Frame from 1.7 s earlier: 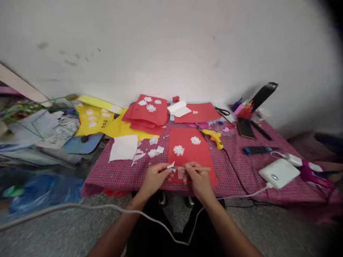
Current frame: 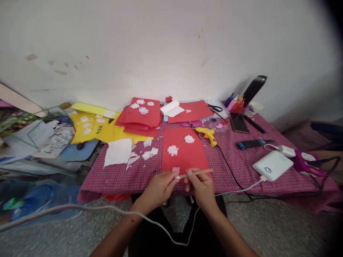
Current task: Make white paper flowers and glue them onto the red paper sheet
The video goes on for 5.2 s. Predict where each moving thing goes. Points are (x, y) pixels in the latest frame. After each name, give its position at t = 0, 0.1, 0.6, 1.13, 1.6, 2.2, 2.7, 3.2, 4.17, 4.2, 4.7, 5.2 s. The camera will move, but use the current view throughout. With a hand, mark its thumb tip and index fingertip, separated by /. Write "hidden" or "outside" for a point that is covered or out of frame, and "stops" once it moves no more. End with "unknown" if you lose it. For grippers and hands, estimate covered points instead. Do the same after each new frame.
wooden-handled craft tool: (196, 173) (197, 173) (201, 169) (207, 165) (202, 176) (186, 178) (191, 174) (190, 176) (195, 176) (197, 176) (203, 165) (204, 166)
small white paper piece: (177, 178) (178, 176) (176, 172) (175, 165) (174, 159) stops
small white paper piece: (176, 171) (176, 171) (176, 171) (176, 171) (170, 169) (166, 174) (170, 175) (173, 180) (176, 180) (176, 179) (176, 160) (175, 163)
left hand: (178, 180)/(181, 180) (177, 180)/(181, 175) (174, 174)/(177, 172) (171, 168)/(170, 166) (166, 168)/(167, 171) (165, 171)/(163, 174) (168, 176)/(169, 173) (172, 182)/(172, 179) (176, 182)/(177, 178) (176, 181)/(177, 178) (175, 161)/(178, 158) (173, 164)/(177, 155)
right hand: (189, 172)/(187, 174) (190, 171)/(188, 171) (195, 167)/(195, 170) (201, 161)/(201, 163) (193, 173)/(193, 171) (180, 177)/(180, 176) (184, 174)/(184, 173) (184, 173)/(183, 174) (188, 176)/(188, 177) (190, 175)/(189, 177) (197, 162)/(196, 164) (198, 164)/(197, 166)

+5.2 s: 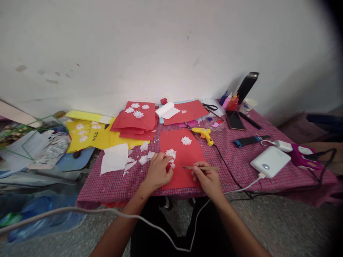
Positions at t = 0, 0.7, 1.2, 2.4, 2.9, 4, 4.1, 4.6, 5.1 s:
wooden-handled craft tool: (201, 168) (200, 168) (200, 169) (184, 180) (186, 177) (194, 180) (192, 186) (186, 184) (189, 182)
small white paper piece: hidden hidden (149, 156) (168, 178) (170, 176) (166, 177) (166, 175) (168, 176) (172, 187)
left hand: (170, 167)/(174, 158) (151, 160)/(152, 155) (150, 156)/(152, 157) (166, 177)/(166, 178) (162, 174)/(164, 177) (166, 176)/(165, 177) (165, 174)/(165, 174) (165, 176)/(168, 176) (171, 188)/(171, 187)
right hand: (194, 166)/(194, 168) (194, 167)/(194, 168) (193, 168)/(193, 169) (171, 177)/(174, 176) (176, 177)/(179, 175) (187, 178)/(181, 169) (186, 182)/(178, 176) (181, 183)/(174, 179) (183, 177)/(182, 183)

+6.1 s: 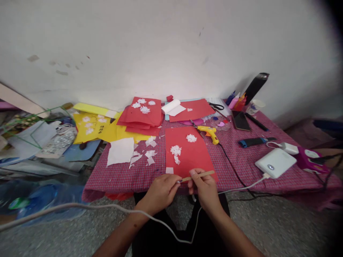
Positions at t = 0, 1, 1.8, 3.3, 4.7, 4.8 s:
wooden-handled craft tool: (197, 176) (210, 162) (209, 162) (194, 172) (198, 175) (199, 175)
small white paper piece: (178, 182) (175, 158) hidden hidden hidden hidden
small white paper piece: hidden hidden (151, 162) (174, 176) (179, 181) (179, 180)
left hand: (178, 184)/(182, 182) (172, 164)/(175, 161) (151, 162)/(149, 165) (172, 177)/(173, 174) (178, 183)/(181, 183) (179, 183)/(180, 185)
right hand: (192, 171)/(191, 175) (207, 160)/(207, 160) (206, 162)/(205, 161) (191, 172)/(189, 171) (192, 175)/(191, 178) (193, 175)/(192, 179)

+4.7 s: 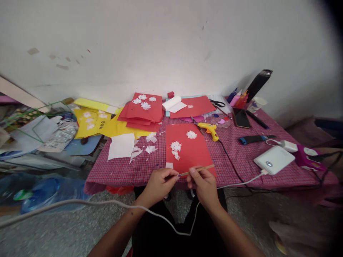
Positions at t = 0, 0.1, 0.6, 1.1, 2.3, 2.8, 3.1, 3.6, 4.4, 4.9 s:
wooden-handled craft tool: (197, 170) (198, 170) (210, 156) (208, 157) (208, 159) (191, 171) (193, 172) (198, 174) (195, 175) (194, 175)
small white paper piece: (169, 166) (169, 166) (169, 166) (169, 166) (170, 164) (178, 171) (179, 171) (178, 168) (181, 170) (182, 170)
small white paper piece: (178, 176) (178, 175) (174, 153) hidden hidden hidden hidden hidden hidden hidden
left hand: (177, 177)/(180, 178) (178, 177)/(180, 179) (172, 154)/(174, 156) (168, 165)/(170, 161) (168, 164)/(169, 168) (176, 169)/(177, 172) (179, 174)/(181, 173) (176, 170)/(178, 172) (176, 176)/(181, 173) (177, 177)/(181, 175)
right hand: (191, 170)/(190, 173) (192, 169)/(191, 173) (206, 154)/(205, 158) (203, 155)/(203, 158) (203, 157)/(201, 156) (181, 172)/(183, 169) (183, 172)/(184, 170) (186, 174)/(190, 171) (183, 176)/(187, 173) (184, 175)/(187, 173)

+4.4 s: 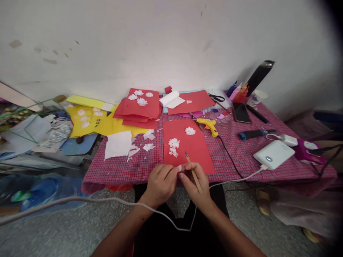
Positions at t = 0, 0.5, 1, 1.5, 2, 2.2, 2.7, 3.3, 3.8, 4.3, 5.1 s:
wooden-handled craft tool: (193, 173) (193, 173) (192, 174) (192, 170) (196, 167) (199, 162) (200, 167) (193, 168) (195, 165) (197, 170) (196, 167)
small white paper piece: (180, 168) (180, 169) (177, 170) (171, 164) (167, 161) (166, 163) (169, 162) (170, 164) (174, 169) (176, 173) (178, 171)
small white paper piece: hidden hidden hidden (178, 167) (183, 165) stops
left hand: (175, 174)/(179, 171) (175, 175)/(180, 173) (177, 169)/(178, 172) (172, 166)/(171, 167) (167, 163)/(164, 164) (167, 163)/(164, 165) (170, 161)/(168, 160) (171, 164)/(171, 162) (174, 169)/(174, 166) (177, 173)/(178, 171) (177, 172)/(179, 169)
right hand: (182, 174)/(186, 171) (183, 173)/(185, 171) (181, 175)/(184, 173) (182, 170)/(185, 169) (186, 167)/(188, 166) (192, 164)/(193, 157) (195, 168)/(189, 158) (187, 168)/(182, 177) (191, 164)/(186, 165) (192, 168)/(190, 164) (189, 167)/(190, 169)

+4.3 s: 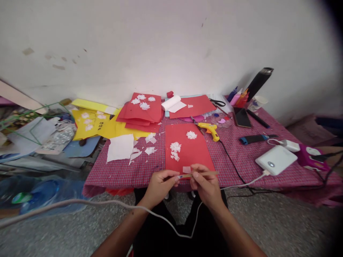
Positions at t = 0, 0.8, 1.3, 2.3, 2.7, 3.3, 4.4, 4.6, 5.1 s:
wooden-handled craft tool: (199, 174) (198, 172) (209, 165) (220, 160) (223, 162) (199, 176) (199, 173) stops
small white paper piece: (178, 177) (180, 175) (175, 167) hidden hidden (173, 162) stops
small white paper piece: (186, 170) (186, 170) (186, 170) (188, 169) (183, 165) (175, 167) (181, 181) (182, 181) (182, 183)
left hand: (179, 177)/(180, 175) (178, 176)/(181, 173) (175, 169)/(177, 167) (188, 173)/(188, 173) (184, 165)/(184, 168) (175, 165)/(176, 163) (181, 183)/(187, 171) (181, 184)/(188, 172) (182, 186)/(190, 174)
right hand: (194, 172)/(192, 168) (191, 171)/(192, 173) (203, 163)/(203, 165) (216, 157)/(215, 159) (221, 158)/(219, 156) (192, 176)/(189, 171) (191, 173)/(192, 180) (193, 174)/(190, 172) (193, 176)/(190, 173)

